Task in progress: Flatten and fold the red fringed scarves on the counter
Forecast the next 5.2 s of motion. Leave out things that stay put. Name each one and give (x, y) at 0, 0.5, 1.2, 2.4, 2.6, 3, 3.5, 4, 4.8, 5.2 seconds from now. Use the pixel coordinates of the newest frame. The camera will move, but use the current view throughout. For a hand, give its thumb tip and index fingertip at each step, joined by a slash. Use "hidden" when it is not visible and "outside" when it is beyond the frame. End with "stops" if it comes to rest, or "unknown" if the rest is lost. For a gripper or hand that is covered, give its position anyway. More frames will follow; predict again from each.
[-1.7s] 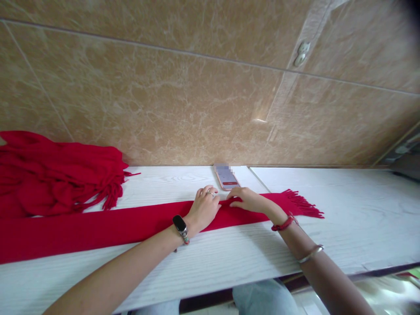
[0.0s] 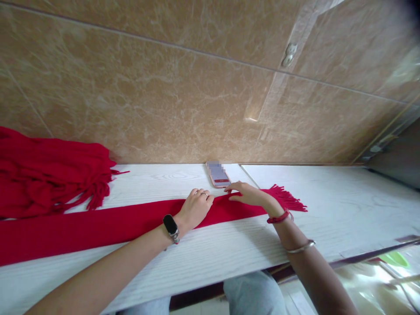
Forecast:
long folded red fringed scarf: (163, 216) (164, 220) (151, 224) (157, 223) (157, 221) (161, 219) (161, 216) (164, 215) (159, 222) (147, 226)
left hand: (211, 201)/(211, 202) (136, 212)/(139, 208) (96, 257)/(117, 227) (131, 245)/(148, 234) (157, 233)/(170, 222) (209, 224)/(216, 209) (208, 221)/(214, 207) (205, 217)/(208, 202) (184, 226)/(189, 208) (117, 244)/(131, 219)
right hand: (231, 197)/(225, 194) (218, 202)/(213, 199) (191, 236)/(182, 211) (218, 231)/(204, 219) (231, 228)/(219, 211) (232, 209)/(226, 195) (254, 200)/(250, 188) (258, 202)/(252, 192) (219, 213)/(213, 199) (165, 224)/(161, 205)

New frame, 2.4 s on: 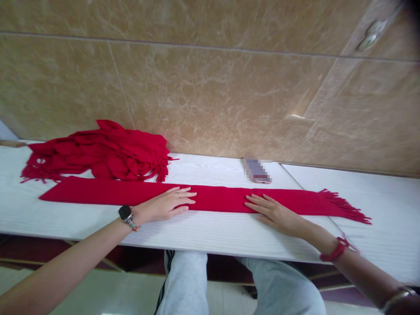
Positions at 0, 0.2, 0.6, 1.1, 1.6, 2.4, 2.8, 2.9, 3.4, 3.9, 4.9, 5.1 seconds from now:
long folded red fringed scarf: (205, 199) (205, 197) (206, 197) (205, 195) (206, 195) (204, 199) (198, 199) (196, 199) (188, 200) (191, 203) (201, 198) (204, 198)
left hand: (189, 209)/(198, 205) (207, 205)/(216, 199) (249, 209)/(255, 198) (248, 206)/(253, 196) (245, 202)/(247, 191) (226, 206)/(230, 192) (178, 206)/(185, 192) (174, 206)/(181, 192) (106, 203)/(116, 190) (72, 197)/(79, 187) (143, 204)/(162, 200) (161, 202)/(180, 201)
right hand: (257, 217)/(244, 204) (270, 217)/(258, 200) (271, 201)/(264, 187) (296, 197)/(292, 185) (301, 201)/(293, 190) (258, 202)/(251, 189) (212, 200)/(207, 185) (191, 202)/(188, 187) (159, 208)/(156, 191) (144, 214)/(141, 199) (275, 210)/(244, 204) (281, 209)/(252, 200)

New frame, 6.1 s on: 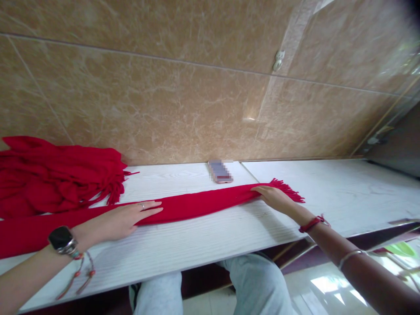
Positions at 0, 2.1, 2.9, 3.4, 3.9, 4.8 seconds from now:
long folded red fringed scarf: (172, 208) (176, 211) (167, 216) (163, 216) (159, 219) (160, 220)
left hand: (129, 219)/(164, 210) (22, 222)/(9, 226) (14, 239)/(14, 234) outside/(3, 244) outside outside

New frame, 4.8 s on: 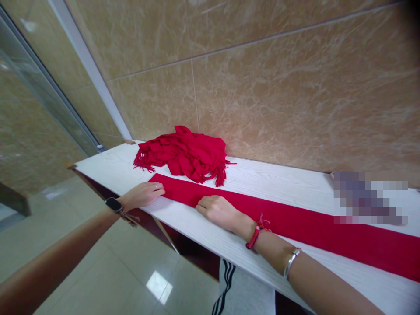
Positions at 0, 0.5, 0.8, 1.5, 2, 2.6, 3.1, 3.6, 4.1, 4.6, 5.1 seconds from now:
left hand: (159, 194)/(163, 195) (164, 194)/(170, 194) (164, 188)/(167, 189) (148, 185)/(151, 187) (148, 183)/(151, 187) (158, 188)/(164, 189) (180, 195)/(188, 193) (172, 189)/(179, 189) (154, 188)/(169, 184) (173, 192)/(186, 183) (194, 201)/(201, 191)
right hand: (201, 212)/(201, 212) (204, 207)/(195, 202) (206, 204)/(199, 201) (206, 206)/(200, 203) (208, 206)/(201, 203) (209, 207)/(201, 203) (212, 202)/(205, 195) (212, 204)/(204, 199) (221, 208)/(208, 201) (221, 209)/(207, 201) (235, 220)/(224, 207)

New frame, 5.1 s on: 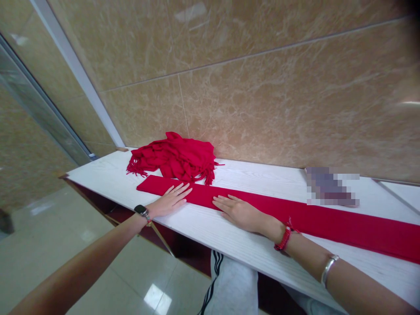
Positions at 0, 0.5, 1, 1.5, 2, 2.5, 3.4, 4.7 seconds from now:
long folded red fringed scarf: (244, 206) (251, 206) (248, 203) (249, 202) (245, 201) (246, 202) (252, 203) (247, 201)
left hand: (185, 201)/(192, 191) (210, 202)/(218, 192) (222, 206)/(224, 199) (232, 209)/(227, 206) (226, 205)/(222, 208) (235, 208)/(242, 203) (273, 214)/(283, 208) (288, 221)/(297, 208)
right hand: (221, 214)/(211, 203) (228, 221)/(226, 201) (251, 215)/(245, 213) (259, 215)/(252, 213) (260, 218)/(252, 217) (258, 219)/(248, 207) (310, 238)/(301, 209) outside

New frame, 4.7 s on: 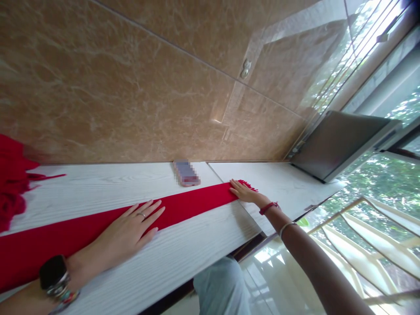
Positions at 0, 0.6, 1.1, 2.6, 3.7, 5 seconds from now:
long folded red fringed scarf: (112, 229) (114, 229) (112, 228) (124, 222) (120, 226) (119, 226)
right hand: (234, 192)/(228, 189) (235, 192)/(229, 189) (240, 195)/(233, 195) (244, 195)/(240, 195) (224, 197)/(219, 187) (206, 197)/(201, 187)

